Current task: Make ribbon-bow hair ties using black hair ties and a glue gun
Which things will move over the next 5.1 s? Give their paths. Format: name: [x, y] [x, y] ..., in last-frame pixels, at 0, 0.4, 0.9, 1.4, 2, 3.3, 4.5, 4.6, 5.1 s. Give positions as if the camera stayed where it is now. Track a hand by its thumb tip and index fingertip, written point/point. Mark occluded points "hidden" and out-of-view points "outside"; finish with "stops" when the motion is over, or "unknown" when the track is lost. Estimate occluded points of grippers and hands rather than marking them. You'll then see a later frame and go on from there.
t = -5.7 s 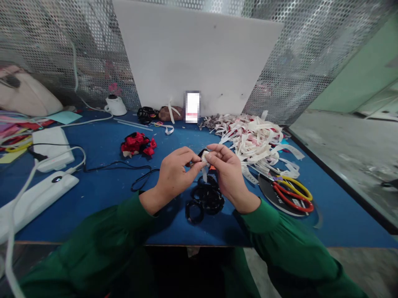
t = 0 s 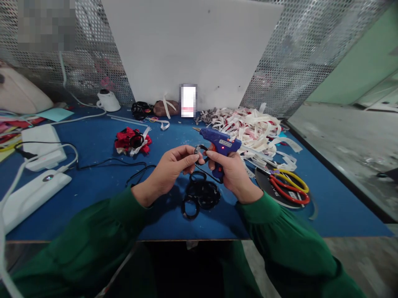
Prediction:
blue glue gun: [221, 142] [227, 141] [216, 158] stops
black hair tie: [201, 154] [198, 150] [184, 140] [183, 138] [183, 138] [183, 137] [185, 145] [185, 145] [185, 141]
left hand: [201, 157]/[201, 158] [200, 155]/[202, 148] [190, 146]/[189, 137] [190, 145]/[190, 136] [190, 145]/[190, 135] [187, 142]/[187, 137] [184, 139]/[187, 142] [184, 139]/[187, 142] [186, 141]/[187, 139]
right hand: [206, 150]/[208, 152] [212, 145]/[213, 147] [202, 166]/[208, 163] [201, 168]/[210, 168] stops

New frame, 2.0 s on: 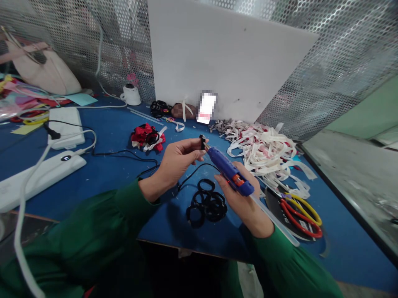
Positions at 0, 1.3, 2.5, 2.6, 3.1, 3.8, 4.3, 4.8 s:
blue glue gun: [229, 171] [230, 172] [231, 171] [231, 171] [231, 171] [231, 171] [237, 163] [224, 162]
left hand: [209, 152]/[210, 142] [206, 148]/[206, 143] [204, 145]/[206, 148] [204, 145]/[206, 148] [207, 147]/[207, 145] [207, 147]/[204, 142] [204, 145]/[203, 140] [199, 142]/[198, 139]
right hand: [214, 176]/[226, 179] [214, 176]/[226, 179] [215, 175]/[226, 179] [215, 175]/[226, 179] [215, 175]/[226, 178] [216, 175]/[226, 179] [221, 166]/[225, 171] [218, 159]/[219, 165]

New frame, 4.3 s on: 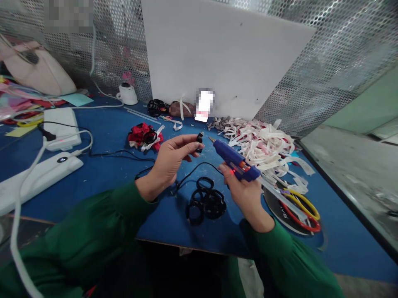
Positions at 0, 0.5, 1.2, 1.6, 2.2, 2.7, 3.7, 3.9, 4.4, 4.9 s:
blue glue gun: [235, 161] [223, 159] [216, 159] stops
black hair tie: [200, 142] [196, 143] [197, 145] [196, 144] [196, 146] [199, 149] [199, 152] [201, 153] [209, 156] [208, 157]
small grey ribbon bow: hidden hidden [211, 125] [209, 126] [210, 125] [215, 144] [211, 155] [211, 155] [215, 156] [211, 157]
left hand: [201, 143]/[200, 138] [197, 140]/[195, 137] [197, 144]/[196, 141] [197, 144]/[196, 142] [196, 145]/[197, 142] [200, 148]/[199, 145] [209, 160]/[207, 153] [210, 162]/[208, 155] [212, 161]/[215, 160] [211, 164]/[214, 168]
right hand: [219, 164]/[224, 168] [216, 157]/[217, 163] [216, 129]/[213, 128] [213, 128]/[211, 128] [210, 127]/[211, 127] [219, 147]/[221, 144] [213, 157]/[213, 159] [212, 157]/[213, 159] [217, 157]/[218, 159] [216, 160]/[217, 161]

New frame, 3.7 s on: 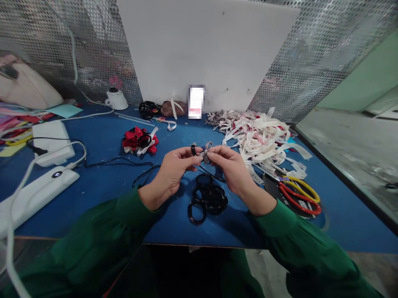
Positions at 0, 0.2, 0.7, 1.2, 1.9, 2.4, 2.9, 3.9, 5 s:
black hair tie: [195, 151] [196, 152] [205, 153] [204, 155] [202, 152] [201, 149] [199, 151] [201, 149] [199, 156]
left hand: [205, 158]/[203, 151] [206, 159]/[204, 153] [208, 158]/[211, 157] [208, 162]/[211, 165] [206, 158]/[207, 161] [204, 157]/[206, 156] [207, 158]/[206, 159] stops

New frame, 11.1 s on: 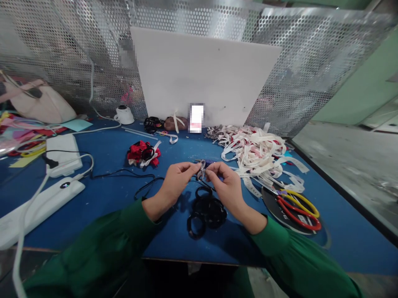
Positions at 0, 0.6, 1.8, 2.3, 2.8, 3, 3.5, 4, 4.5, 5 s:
blue glue gun: [210, 165] [210, 165] [210, 165] [210, 165] [216, 168] [215, 168] [228, 154] [231, 154] [217, 170] [213, 172]
black hair tie: [200, 171] [180, 147] [147, 148] [154, 143] stops
small grey ribbon bow: [202, 169] [187, 149] hidden [158, 145] stops
black hair tie: [203, 193] [203, 193] [203, 193] [203, 193] [208, 182] [206, 172] [201, 165] [197, 158] [191, 152] [190, 152]
left hand: [202, 164]/[202, 173] [183, 153]/[184, 151] [143, 151]/[144, 151] [198, 181]/[202, 183] [204, 189]/[204, 190] [208, 179]/[205, 180] [205, 168]/[201, 172] [198, 161]/[198, 157] [195, 159]/[197, 152] [194, 159]/[196, 153]
right hand: [208, 170]/[208, 173] [209, 168]/[209, 167] [217, 162]/[217, 163] [220, 163]/[221, 166] [212, 171]/[224, 177] [212, 171]/[219, 174] [223, 158]/[221, 159] [229, 157]/[222, 157] [212, 177]/[213, 176] [210, 179]/[214, 182]

